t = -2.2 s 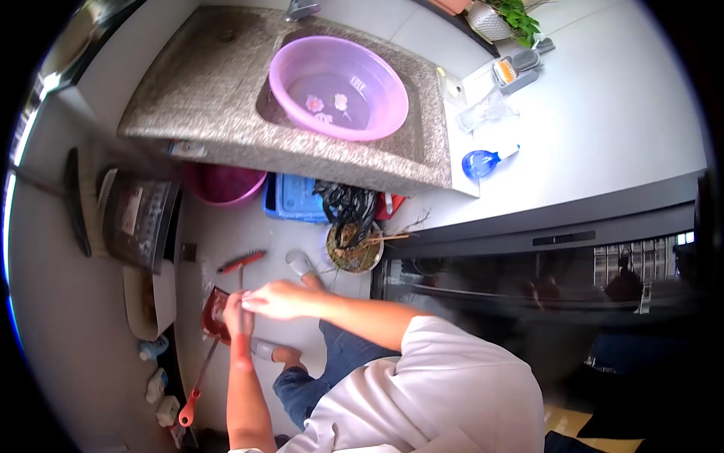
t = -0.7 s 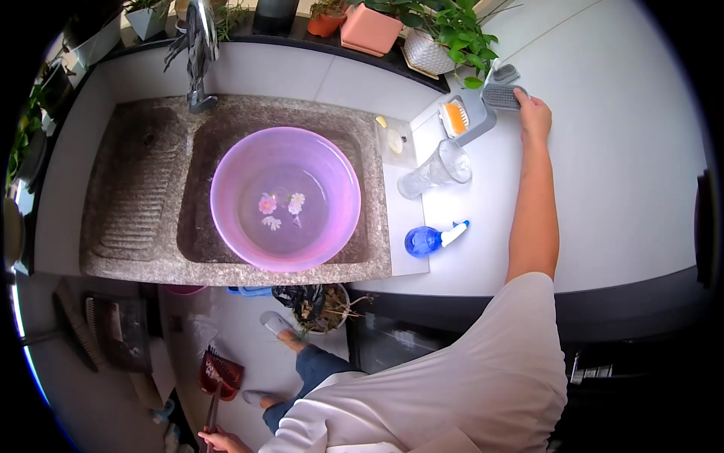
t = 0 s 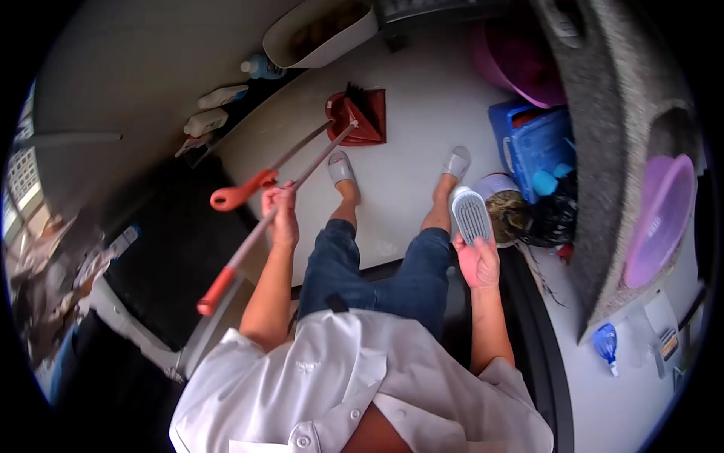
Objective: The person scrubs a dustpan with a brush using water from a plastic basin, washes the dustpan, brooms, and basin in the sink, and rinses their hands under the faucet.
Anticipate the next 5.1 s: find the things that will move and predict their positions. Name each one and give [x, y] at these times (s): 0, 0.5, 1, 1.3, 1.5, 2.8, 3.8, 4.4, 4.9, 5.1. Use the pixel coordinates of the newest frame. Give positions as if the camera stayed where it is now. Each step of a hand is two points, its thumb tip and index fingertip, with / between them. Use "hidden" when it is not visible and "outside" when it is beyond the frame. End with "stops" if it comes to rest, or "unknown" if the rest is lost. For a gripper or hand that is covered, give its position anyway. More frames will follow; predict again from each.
red long-handled dustpan: [355, 118] [355, 118] [355, 118] [352, 98] [346, 95] [354, 87] [354, 85] [345, 83] [344, 84] [341, 88]
red broom with black bristles: [303, 179] [348, 166] [361, 155] stops
gray and white scrub brush: [472, 216] [393, 145] [374, 116] [365, 91] [340, 92] [385, 88] [359, 104] [358, 81] [326, 91] [331, 80]
left hand: [285, 193]/[277, 189] [274, 196]/[280, 195] [311, 149]/[283, 124] [306, 132]/[301, 143] [309, 139]/[301, 146] [320, 128]/[314, 133] [326, 122]/[320, 129] [324, 122]/[316, 129] [325, 129]/[313, 134] [326, 128]/[313, 133]
right hand: [477, 235]/[475, 203] [418, 159]/[409, 153] [369, 126]/[381, 118] [360, 104]/[366, 91] [349, 99]/[351, 85] [379, 116]/[380, 107] [369, 108]/[363, 106] [360, 100]/[363, 92] [334, 101]/[328, 88] [338, 90]/[334, 83]

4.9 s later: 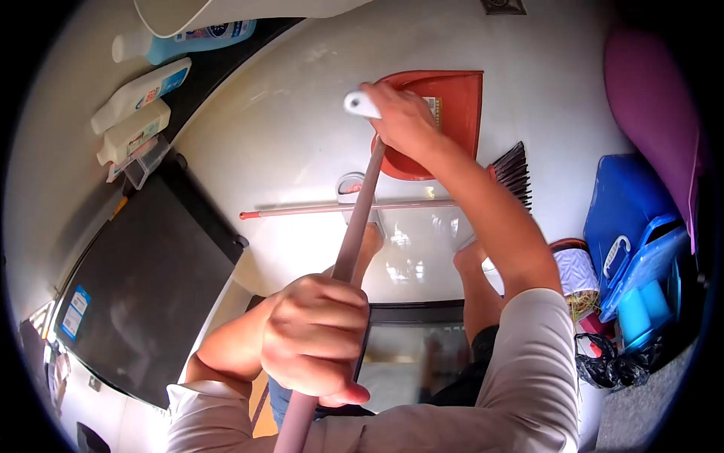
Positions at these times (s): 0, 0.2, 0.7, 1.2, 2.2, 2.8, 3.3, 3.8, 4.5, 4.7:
red long-handled dustpan: [432, 122] [422, 134] [418, 127] [426, 110] [423, 91] [429, 94] [415, 76] stops
gray and white scrub brush: [364, 104] [380, 76] [470, 75] [527, 102] [478, 111] [551, 178] outside outside [390, 415] [370, 413]
left hand: [367, 389]/[324, 361] [369, 387]/[322, 358] [368, 400]/[328, 363] [338, 438]/[338, 365] [394, 373]/[369, 342] [439, 394]/[398, 340] outside outside [419, 439]/[378, 383] [403, 439]/[346, 378]
right hand: [378, 121]/[369, 89] [389, 97]/[382, 77] [450, 84]/[466, 74] [511, 103]/[533, 103] [464, 134]/[488, 120] [562, 183]/[553, 166] outside/[579, 452] unknown

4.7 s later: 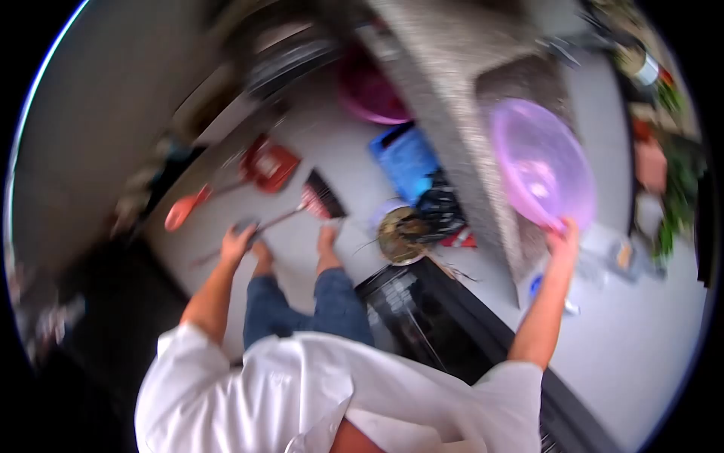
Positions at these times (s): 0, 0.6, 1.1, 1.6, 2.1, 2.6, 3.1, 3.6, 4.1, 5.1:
gray and white scrub brush: [246, 231] [248, 210] [238, 201] [228, 192] [225, 187] [246, 223] [274, 198] [267, 172] [260, 148] [245, 166]
light purple basin with flower print: [542, 165] [469, 206] [314, 208] [318, 195] [302, 172] [337, 197] [325, 199] [326, 194] stops
left hand: [255, 227]/[237, 225] [255, 202]/[246, 206] [262, 188]/[263, 187] [236, 185]/[223, 172] [230, 186]/[225, 178] [245, 215]/[245, 217] [266, 199]/[267, 193] [239, 171]/[235, 173] [224, 170]/[219, 180] [228, 174]/[220, 181]
right hand: [563, 217]/[559, 215] [495, 300]/[501, 272] [341, 236]/[342, 224] [337, 222]/[339, 211] [314, 194]/[320, 183] [345, 224]/[350, 218] [314, 210]/[326, 206] [266, 169]/[275, 164] [261, 157]/[260, 153] [251, 161]/[248, 156]

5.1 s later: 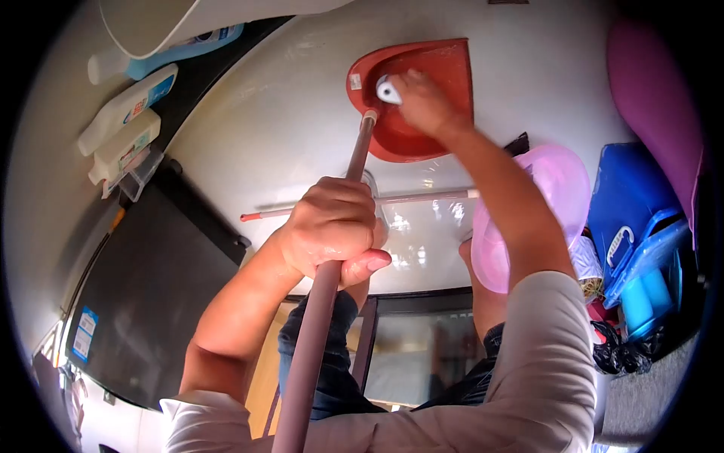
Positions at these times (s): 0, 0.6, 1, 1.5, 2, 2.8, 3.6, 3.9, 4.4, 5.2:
red long-handled dustpan: [409, 102] [405, 95] [403, 92] [393, 95] [400, 100] [394, 105] [394, 101] [396, 96] [405, 95] [413, 87]
gray and white scrub brush: [390, 89] [380, 87] [373, 87] [433, 53] [392, 101] [409, 94] [422, 127] [422, 82] [451, 126] [459, 96]
left hand: [393, 260]/[343, 243] [391, 257]/[347, 243] [382, 254]/[343, 242] [382, 252]/[336, 239] [387, 250]/[340, 237] [387, 246]/[339, 234] [373, 245]/[341, 237] [376, 245]/[340, 237] [380, 244]/[334, 231] [387, 236]/[342, 222]
right hand: [408, 83]/[403, 67] [406, 85]/[398, 71] [398, 88]/[402, 74] [422, 68]/[427, 61] [404, 113]/[399, 106] [410, 106]/[409, 97] [440, 118]/[429, 103] [446, 86]/[438, 74] [464, 119]/[454, 105] [454, 103]/[467, 88]

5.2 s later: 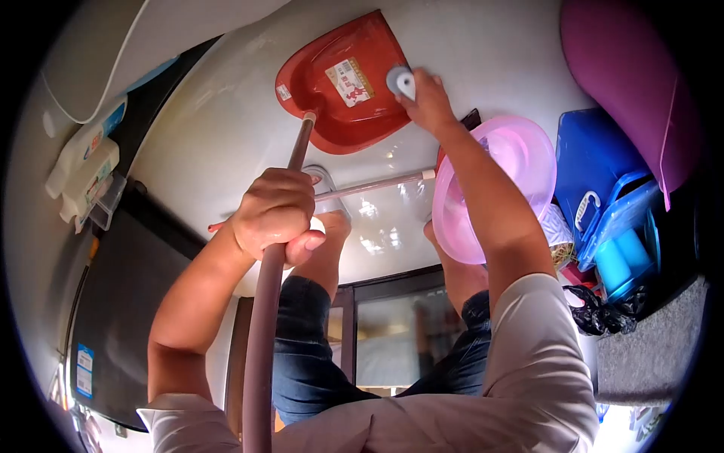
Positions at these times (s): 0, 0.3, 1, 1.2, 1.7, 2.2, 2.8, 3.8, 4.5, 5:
red long-handled dustpan: [344, 86] [345, 85] [344, 83] [341, 82] [342, 80] [343, 85] [343, 85] [335, 72] stops
gray and white scrub brush: [403, 83] [405, 25] outside [414, 65] [434, 71] [429, 86] [422, 85] [437, 248] [372, 171] [372, 141]
light purple basin with flower print: [493, 189] [493, 189] [493, 189] [493, 189] [493, 189] [493, 189] [493, 189] [493, 178] [493, 168] [487, 157]
left hand: [324, 238]/[285, 229] [329, 236]/[290, 228] [328, 227]/[289, 222] [323, 225]/[298, 223] [321, 225]/[299, 224] [322, 228]/[292, 224] [323, 232]/[296, 229] [451, 268]/[426, 225] [393, 190]/[362, 143] [369, 121]/[368, 110]
right hand: [398, 90]/[410, 73] [392, 43]/[418, 36] [369, 15]/[396, 6] [395, 61]/[420, 53] [425, 75]/[433, 58] [439, 94]/[440, 76] [439, 92]/[434, 75] [477, 263]/[464, 256] [496, 261]/[496, 253] [502, 335]/[535, 315]

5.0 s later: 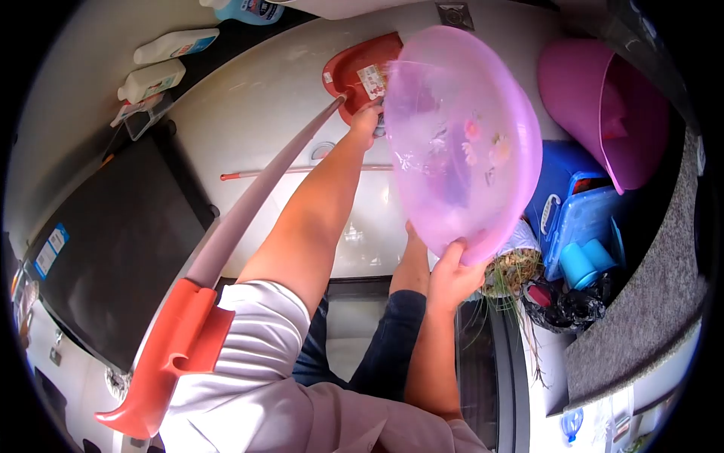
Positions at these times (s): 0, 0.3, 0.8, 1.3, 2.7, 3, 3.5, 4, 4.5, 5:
red long-handled dustpan: [364, 79] [364, 79] [364, 79] [364, 79] [414, 79] [413, 76] [418, 73] [462, 77] [486, 68] [531, 133]
gray and white scrub brush: [381, 120] [380, 113] [353, 151] [225, 222] [313, 183] [351, 204] [369, 142] [178, 154] [207, 217] [235, 373]
light purple basin with flower print: [462, 145] [462, 146] [525, 195] [648, 406] [552, 364] [449, 234] [501, 189] [601, 329] [643, 402] [635, 327]
left hand: [383, 103]/[384, 100] [372, 88]/[379, 93] [343, 126]/[354, 128] [230, 202]/[206, 170] [395, 120]/[327, 106] [406, 167]/[386, 114] [348, 15]/[338, 61] [151, 150]/[182, 142] [198, 214]/[219, 207] [221, 355]/[246, 367]
right hand: [463, 244]/[491, 232] [473, 253]/[513, 247] [507, 315]/[524, 298] outside outside/[547, 449] [473, 313]/[509, 292] [492, 299]/[549, 290] outside/[562, 448] [605, 449]/outside [617, 387]/[616, 382]

